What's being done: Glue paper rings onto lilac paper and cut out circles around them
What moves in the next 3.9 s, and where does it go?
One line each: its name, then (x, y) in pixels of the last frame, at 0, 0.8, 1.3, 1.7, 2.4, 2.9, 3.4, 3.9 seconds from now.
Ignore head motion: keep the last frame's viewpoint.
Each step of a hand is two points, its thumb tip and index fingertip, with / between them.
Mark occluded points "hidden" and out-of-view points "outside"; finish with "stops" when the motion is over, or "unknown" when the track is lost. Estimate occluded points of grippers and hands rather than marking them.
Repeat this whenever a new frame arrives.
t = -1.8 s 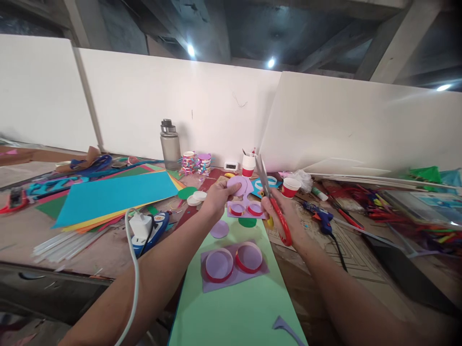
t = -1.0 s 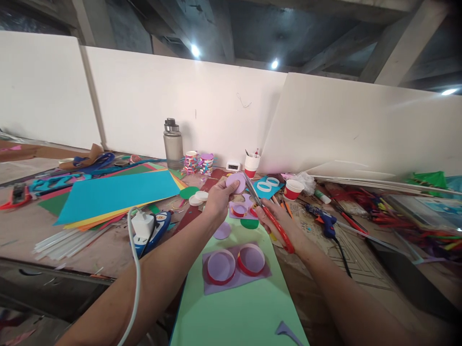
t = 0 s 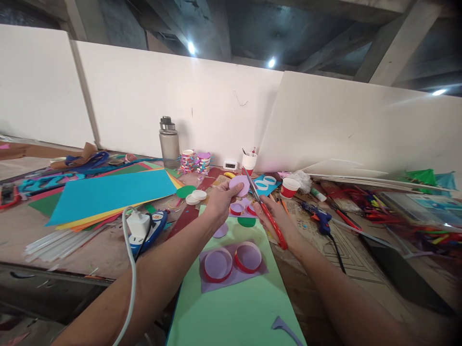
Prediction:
red-handled scissors: (266, 212) (267, 213) (266, 213) (267, 215) (270, 202) (279, 197) (270, 199) hidden
lilac paper circle: (239, 185) (238, 185) (238, 186) (236, 187) (243, 196) (255, 198) (250, 195) (247, 196)
left hand: (247, 184)/(244, 184) (248, 185)/(242, 186) (248, 187)/(243, 187) (245, 189)/(238, 189) (251, 200)/(245, 199) (261, 201)/(256, 202) (255, 194)/(252, 199) (251, 196)/(249, 199)
right hand: (250, 207)/(260, 213) (251, 207)/(261, 214) (251, 208)/(261, 213) (250, 209)/(258, 214) (255, 202)/(260, 199) (262, 198)/(271, 190) (257, 200)/(263, 190) unknown

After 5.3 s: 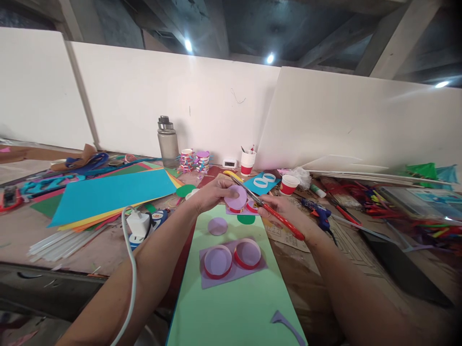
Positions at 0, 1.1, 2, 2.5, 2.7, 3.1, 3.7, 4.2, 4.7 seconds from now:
red-handled scissors: (269, 208) (271, 199) (271, 206) (275, 208) (276, 209) (281, 210) (273, 233) stops
lilac paper circle: (235, 197) (252, 202) (227, 180) (217, 179) (219, 194) (215, 211) stops
left hand: (241, 197)/(239, 200) (257, 200)/(249, 203) (232, 179)/(224, 182) (218, 179)/(215, 174) (218, 193)/(219, 187) (216, 212)/(217, 207) stops
right hand: (253, 213)/(260, 214) (255, 200)/(264, 189) (253, 202)/(255, 202) unknown

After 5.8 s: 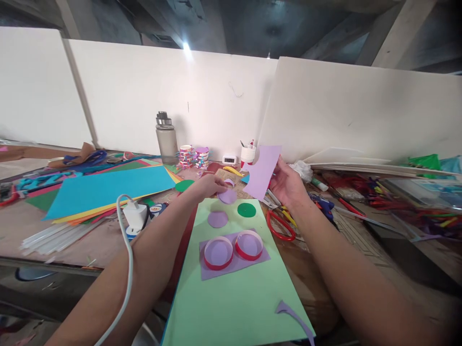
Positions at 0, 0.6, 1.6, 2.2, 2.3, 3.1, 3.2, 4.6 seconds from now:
red-handled scissors: (277, 220) (277, 220) (277, 220) (277, 220) (275, 215) (264, 194) (266, 193) (270, 199)
lilac paper circle: (227, 195) (221, 206) stops
lilac paper with red rings: (262, 172) (244, 177) (221, 162) (218, 160) (219, 161) (228, 166) (231, 168) (230, 170)
left hand: (227, 192)/(226, 190) (246, 171)/(248, 169) (224, 160)/(220, 157) (216, 157)/(212, 153) (217, 158)/(213, 154) (230, 164)/(225, 159) (233, 167)/(228, 163) (230, 173)/(227, 170)
right hand: (275, 155)/(270, 156) (242, 183)/(248, 162) (254, 175)/(256, 173) (279, 217)/(274, 199) (279, 214)/(276, 197) (256, 198)/(254, 192) (255, 196)/(257, 197) (254, 203)/(264, 207)

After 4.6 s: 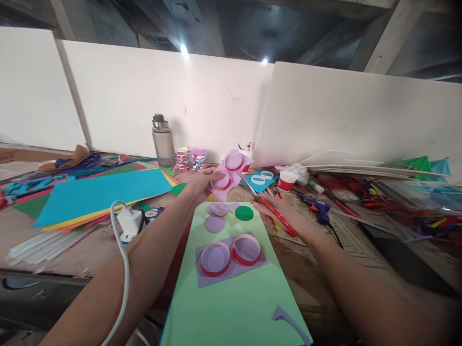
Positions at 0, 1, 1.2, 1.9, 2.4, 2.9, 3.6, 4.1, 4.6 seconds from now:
red-handled scissors: (267, 205) (263, 210) (262, 210) (265, 210) (259, 209) (256, 209) (276, 192) (270, 192) (268, 192)
lilac paper with red rings: (228, 173) (231, 181) (233, 183) (235, 185) (235, 187) (225, 199) (228, 183) (245, 194) (247, 193)
small lilac piece with one red ring: hidden hidden hidden hidden hidden (242, 187) (244, 202) stops
left hand: (228, 177)/(224, 173) (232, 185)/(226, 182) (233, 188)/(229, 184) (236, 190)/(232, 187) (235, 194)/(232, 189) (233, 195)/(231, 193) (233, 177)/(229, 177) (253, 189)/(246, 185) (254, 190)/(254, 191)
right hand: (251, 207)/(261, 211) (248, 213)/(263, 215) (248, 212)/(264, 215) (249, 210)/(253, 214) (247, 212)/(253, 216) (243, 211)/(249, 217) (260, 186)/(265, 192) (251, 198)/(257, 185) (254, 194)/(259, 183)

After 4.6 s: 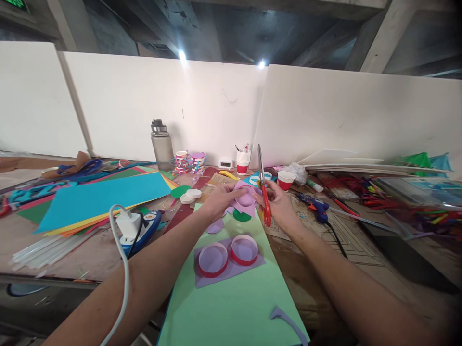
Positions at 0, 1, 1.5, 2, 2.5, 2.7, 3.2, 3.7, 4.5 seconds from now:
red-handled scissors: (263, 192) (264, 203) (261, 203) (257, 205) (258, 206) (259, 210) (272, 212) (265, 217) (265, 217)
lilac paper with red rings: (244, 194) (233, 181) (231, 179) (231, 181) (231, 181) (231, 181) (216, 178) (229, 187) hidden
small lilac piece with one red ring: (244, 206) (244, 206) (244, 206) (244, 206) (244, 206) (244, 206) (244, 206) (244, 206) (264, 174)
left hand: (251, 191)/(251, 192) (234, 179)/(229, 175) (231, 178)/(227, 175) (234, 179)/(229, 176) (234, 180)/(229, 176) (230, 179)/(227, 176) (217, 173)/(215, 171) (233, 180)/(229, 181) unknown
right hand: (251, 195)/(256, 184) (248, 203)/(251, 205) (247, 203)/(255, 208) (248, 200)/(251, 206) (247, 201)/(254, 209) (249, 203)/(254, 207) (265, 208)/(272, 206) (259, 205)/(257, 197) (268, 179)/(266, 180)

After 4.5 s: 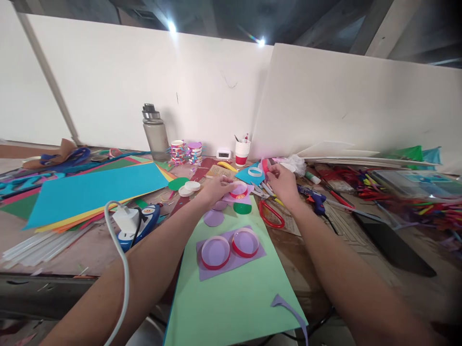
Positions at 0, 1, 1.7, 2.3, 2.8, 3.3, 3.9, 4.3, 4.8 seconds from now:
lilac paper circle: (219, 206) (217, 203) (215, 198) (206, 167) (204, 165) (205, 165) (202, 164) (213, 189) (209, 205)
lilac paper circle: (214, 217) (214, 217) (214, 217) (214, 217) (214, 217) (214, 217) (213, 220) (237, 181) (251, 186)
small lilac piece with one red ring: (266, 167) (242, 193) (242, 195) (242, 195) (242, 195) (242, 195) (242, 195) (242, 195) (248, 195)
right hand: (268, 172)/(265, 172) (244, 197)/(239, 192) (251, 183)/(249, 184) (239, 182)/(237, 181) (220, 210)/(213, 198) unknown

